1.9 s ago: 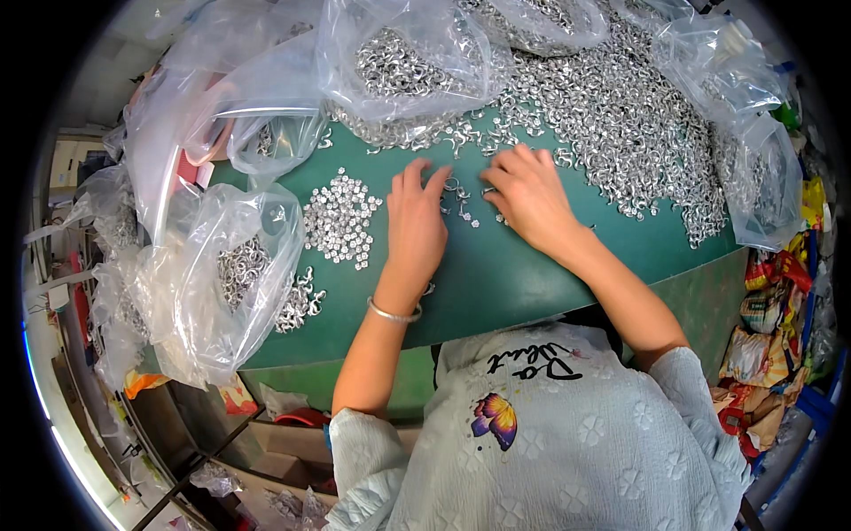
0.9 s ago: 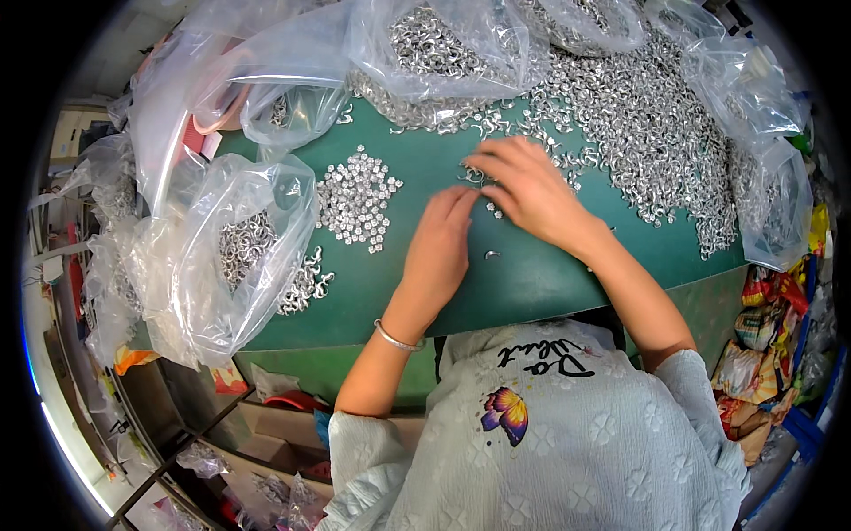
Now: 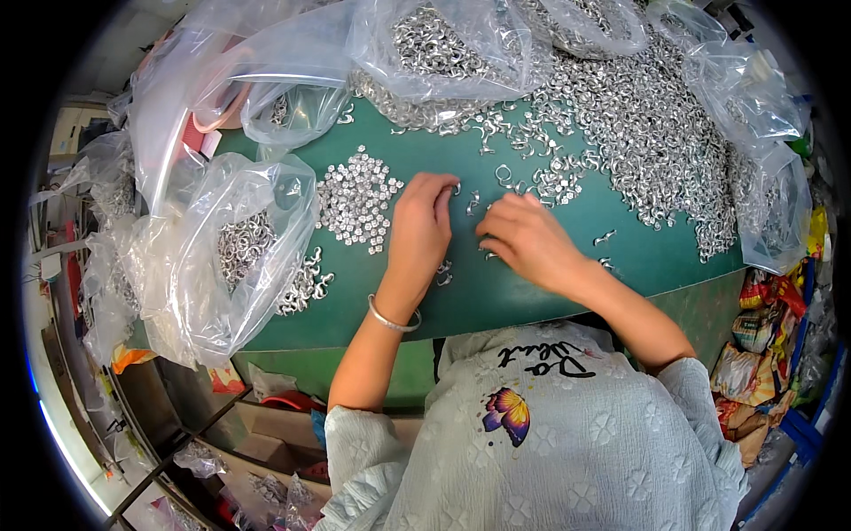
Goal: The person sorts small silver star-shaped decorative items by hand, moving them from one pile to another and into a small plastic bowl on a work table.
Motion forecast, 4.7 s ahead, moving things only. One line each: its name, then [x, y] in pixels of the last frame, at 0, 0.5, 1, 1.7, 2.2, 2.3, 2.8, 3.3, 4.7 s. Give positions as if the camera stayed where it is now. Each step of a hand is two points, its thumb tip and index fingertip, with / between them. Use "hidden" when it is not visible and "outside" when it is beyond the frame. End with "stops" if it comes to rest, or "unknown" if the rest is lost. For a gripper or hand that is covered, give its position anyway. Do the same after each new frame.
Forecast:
curved silver piece: [473, 202] [473, 202] [473, 202] [473, 202] [473, 202] [473, 202] [480, 259] hidden hidden
left hand: [448, 195]/[451, 181] [477, 272]/[456, 238] [453, 283]/[436, 253] [482, 215]/[486, 181] [451, 230]/[463, 197] [450, 229]/[472, 197] [472, 261]/[469, 232] [477, 285]/[475, 262] [512, 223]/[521, 197]
right hand: [495, 234]/[492, 223] [509, 238]/[494, 217] [605, 252]/[606, 239] [578, 218]/[569, 193] [518, 205]/[524, 199] [516, 217]/[521, 210] [566, 215]/[569, 205] [518, 227]/[521, 219] [595, 228]/[596, 212]

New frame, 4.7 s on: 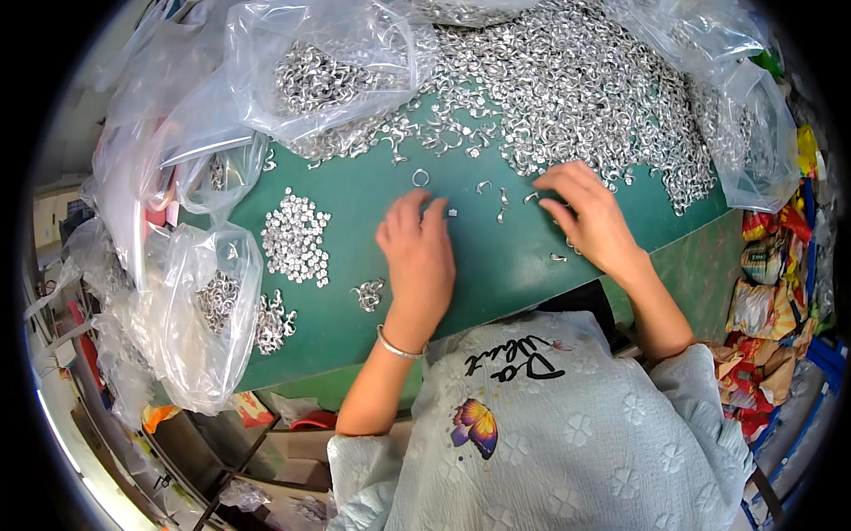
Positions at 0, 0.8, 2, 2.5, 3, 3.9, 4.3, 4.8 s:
left hand: [448, 223]/[449, 195] [528, 250]/[538, 218] [493, 159]/[502, 136] [454, 163]/[449, 127] [437, 129]/[436, 105] [439, 198]/[432, 171] [424, 208]/[427, 192] [425, 195]/[426, 177]
right hand: [539, 207]/[535, 190] [568, 202]/[561, 191] [525, 149]/[517, 129] [564, 72]/[562, 60] [502, 132]/[498, 116] [536, 167]/[531, 148] [528, 178]/[524, 160] [541, 160]/[543, 154]

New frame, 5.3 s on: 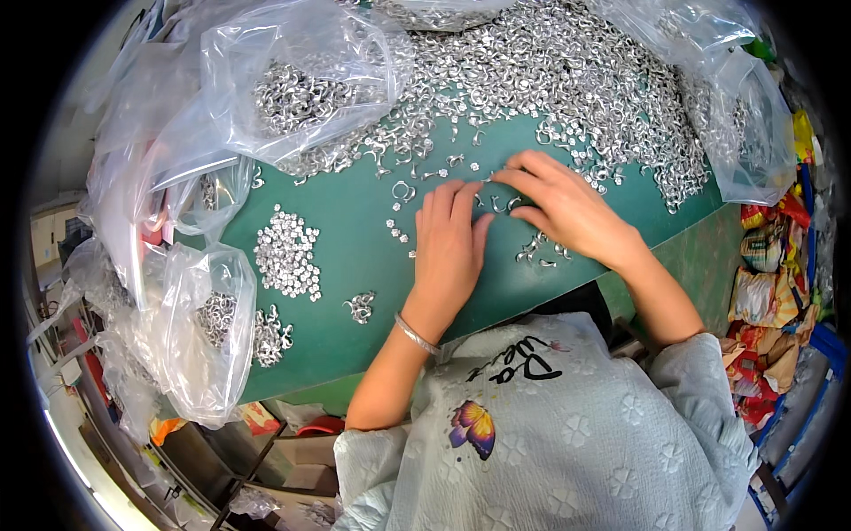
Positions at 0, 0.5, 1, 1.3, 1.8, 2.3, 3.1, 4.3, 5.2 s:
curved silver piece: hidden [522, 173] [487, 177] [439, 256] [283, 326] hidden hidden hidden hidden
left hand: [485, 218]/[482, 189] [485, 219]/[485, 198] [461, 230]/[458, 205] [435, 261]/[433, 241] [291, 324]/[281, 317] [454, 242]/[442, 209] [463, 224]/[455, 198] [437, 287]/[394, 264] [436, 274]/[413, 257]
right hand: [518, 209]/[505, 181] [539, 178]/[537, 165] [495, 186]/[495, 175] [445, 256]/[447, 248] [492, 186]/[484, 170] [527, 201]/[515, 186] [531, 196]/[525, 184] [444, 186]/[442, 177] [466, 239]/[461, 220]

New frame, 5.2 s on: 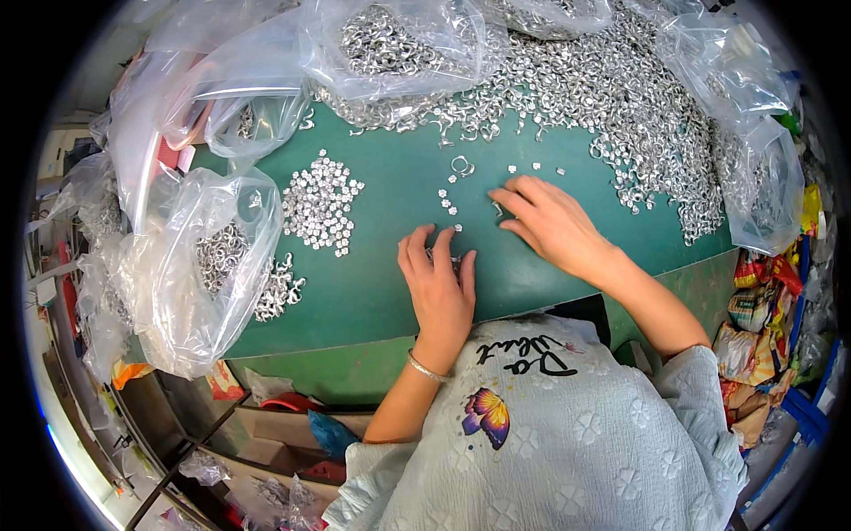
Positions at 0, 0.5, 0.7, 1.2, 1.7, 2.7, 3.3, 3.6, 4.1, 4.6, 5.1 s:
left hand: [468, 256]/[452, 233] [437, 269]/[430, 257] [445, 263]/[434, 248] [455, 253]/[443, 227] [440, 260]/[431, 248] [417, 215]/[410, 188] [419, 212]/[434, 186] [399, 218]/[407, 200] [431, 187]/[436, 143] [467, 203]/[473, 177] [459, 193]/[462, 166]
right hand: [507, 227]/[507, 208] [568, 223]/[565, 207] [480, 179]/[488, 165] [487, 246]/[487, 240] [457, 226]/[443, 193] [447, 227]/[428, 208] [553, 141]/[553, 138] [491, 132]/[492, 98] [516, 207]/[494, 178] [526, 190]/[519, 167] [513, 181]/[506, 173]

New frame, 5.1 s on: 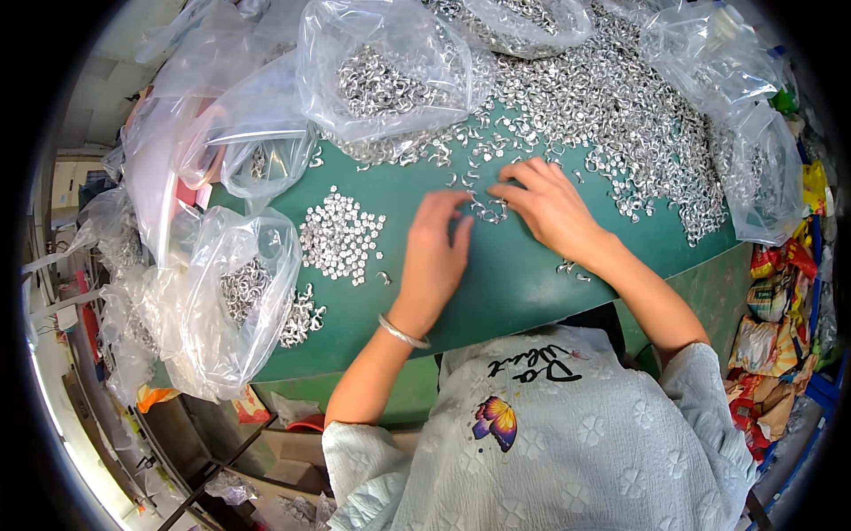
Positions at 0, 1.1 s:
left hand: [463, 219]/[463, 194] [490, 236]/[490, 211]

